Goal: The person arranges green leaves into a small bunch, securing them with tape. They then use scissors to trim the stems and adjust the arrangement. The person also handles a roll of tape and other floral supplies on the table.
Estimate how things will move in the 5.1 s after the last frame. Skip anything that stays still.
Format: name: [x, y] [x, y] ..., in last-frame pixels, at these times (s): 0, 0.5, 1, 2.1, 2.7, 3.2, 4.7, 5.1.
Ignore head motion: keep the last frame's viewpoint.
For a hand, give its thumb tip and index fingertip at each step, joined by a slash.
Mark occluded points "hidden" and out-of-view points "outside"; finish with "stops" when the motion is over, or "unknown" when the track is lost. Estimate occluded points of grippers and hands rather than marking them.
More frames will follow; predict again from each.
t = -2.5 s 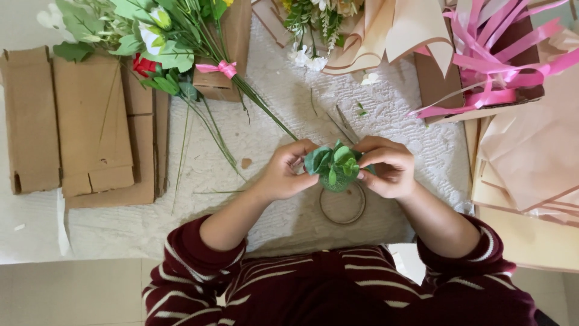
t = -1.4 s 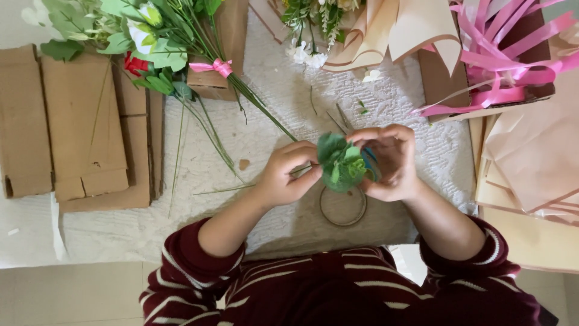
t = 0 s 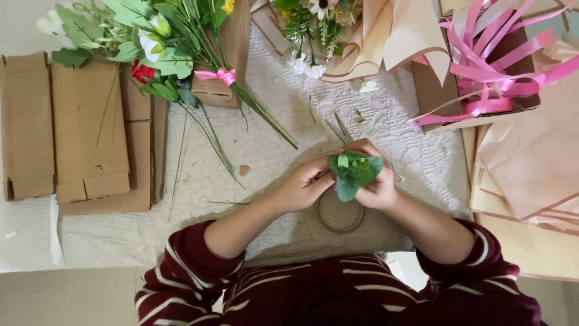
green leaf sprig on a thin stem: [353, 172] [353, 158] [354, 152] [312, 133] [306, 135] [322, 134] [322, 143] [332, 153]
left hand: [338, 172]/[348, 170] [335, 165]/[344, 165] [331, 159]/[337, 161] [301, 143]/[306, 143] [292, 146]/[297, 142] [309, 149]/[312, 147] [306, 156]/[313, 159] [317, 162]/[322, 165]
right hand: [338, 181]/[340, 155] [354, 160]/[340, 150] [359, 170]/[346, 154] [414, 116]/[395, 97] [361, 123]/[360, 118] [373, 118]/[364, 118] [356, 137]/[354, 110] [357, 141]/[348, 123]

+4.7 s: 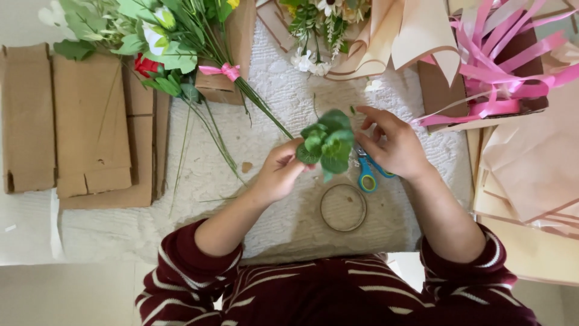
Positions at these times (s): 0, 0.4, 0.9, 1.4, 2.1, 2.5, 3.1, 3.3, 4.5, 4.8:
green leaf sprig on a thin stem: [327, 143] [336, 154] [363, 161] [350, 154] [344, 144] [342, 134] stops
left hand: [311, 156]/[318, 159] [322, 162]/[327, 165] [340, 164]/[346, 162] [328, 157]/[339, 150] [328, 177]/[343, 161] [321, 186]/[333, 163] [318, 188]/[330, 167] [318, 181]/[331, 166] [341, 227]/[356, 179] [331, 194]/[336, 178]
right hand: [361, 137]/[360, 110] [362, 141]/[353, 123] [346, 170]/[355, 128] [381, 124]/[374, 119] [355, 144]/[352, 134] [357, 143]/[355, 140] [356, 139]/[354, 136] [356, 138]/[354, 136] [354, 196]/[306, 121] [367, 115]/[366, 110]

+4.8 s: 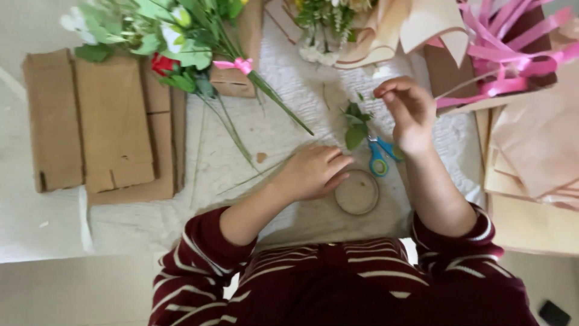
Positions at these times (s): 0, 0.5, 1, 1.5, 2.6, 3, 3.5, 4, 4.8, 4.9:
roll of clear tape: [356, 192] [348, 162] [336, 149] [332, 162] [333, 157] [334, 158] [337, 162] [333, 149] [334, 153] [334, 154]
left hand: [348, 177]/[352, 161] [324, 157]/[329, 150] [318, 138]/[327, 129] [318, 147]/[331, 141] [333, 166]/[333, 143] [334, 163]/[339, 146] [341, 166]/[348, 154] [320, 146]/[331, 130] [326, 156]/[332, 143] [327, 157]/[332, 143]
right hand: [382, 97]/[380, 92] [364, 139]/[345, 129] [364, 157]/[359, 158] [354, 171]/[339, 170] [348, 166]/[343, 171] [346, 169]/[335, 172] [345, 163]/[340, 171] [352, 162]/[341, 171] [350, 161]/[347, 171] [350, 161]/[348, 170]

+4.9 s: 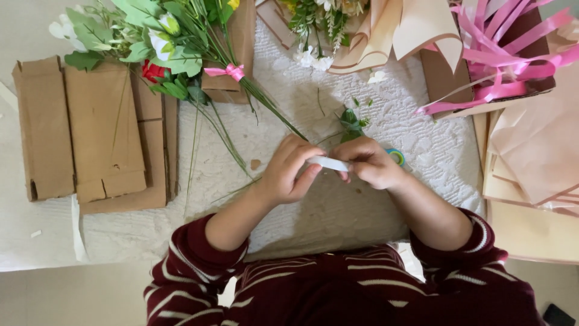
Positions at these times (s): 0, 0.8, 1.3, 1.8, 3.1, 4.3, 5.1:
roll of clear tape: [327, 163] [331, 168] [331, 171] [332, 173] [328, 166] [332, 162] [314, 156]
left hand: [320, 167]/[325, 153] [314, 172]/[321, 160] [330, 184]/[333, 172] [327, 178]/[333, 164] [334, 183]/[338, 166] [343, 193]/[338, 174] [339, 177]/[322, 159]
right hand: [344, 171]/[341, 180] [356, 176]/[350, 189] [345, 176]/[343, 183] [350, 172]/[341, 185] [341, 174]/[339, 182] [352, 159]/[345, 147] [343, 153]/[341, 151]

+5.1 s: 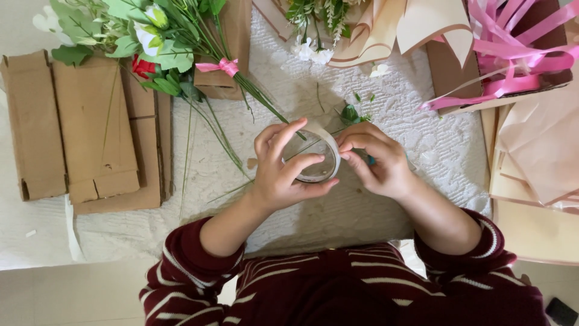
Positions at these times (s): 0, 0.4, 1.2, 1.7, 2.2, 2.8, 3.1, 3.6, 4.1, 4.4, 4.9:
roll of clear tape: [312, 155] [305, 150] [315, 152] [320, 157] [320, 158] [314, 152] [317, 155] [311, 148] [313, 153] [300, 142] [320, 181]
left hand: [337, 176]/[320, 158] [335, 174]/[314, 153] [340, 180]/[322, 156] [344, 183]/[313, 165] [340, 175]/[314, 167] [339, 176]/[311, 160] [340, 179]/[312, 161] [336, 173]/[307, 159] [337, 178]/[307, 166] [324, 168]/[296, 149] [339, 201]/[339, 165]
right hand: [342, 152]/[340, 150] [337, 162]/[334, 157] [334, 176]/[337, 157] [334, 170]/[341, 162] [333, 174]/[343, 175] [342, 154]/[338, 152] [346, 158]/[342, 151] [342, 155]/[335, 143] [343, 158]/[340, 152] [341, 172]/[341, 169] [353, 165]/[348, 164]

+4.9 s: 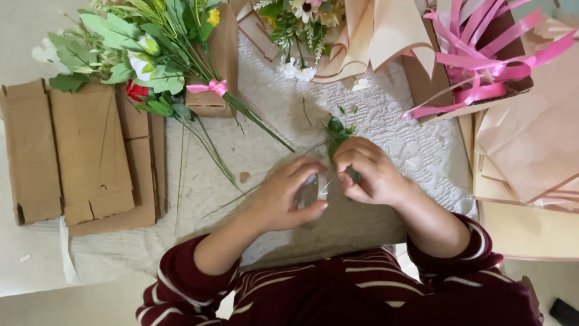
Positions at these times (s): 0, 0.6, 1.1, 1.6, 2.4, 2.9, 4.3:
blue-handled scissors: [356, 175] [356, 175] [357, 154] [383, 137] [369, 167] [361, 171] [354, 127]
left hand: [329, 209]/[327, 174] [327, 186]/[336, 175] [323, 185]/[330, 168] [325, 196]/[322, 150] [323, 197]/[316, 151] [323, 196]/[316, 153] [336, 215]/[336, 176]
right hand: [340, 174]/[336, 173] [334, 159]/[336, 158] [361, 180]/[370, 157] [391, 161]/[394, 143] [405, 179]/[369, 164] [392, 182]/[362, 170] [332, 168]/[328, 147]

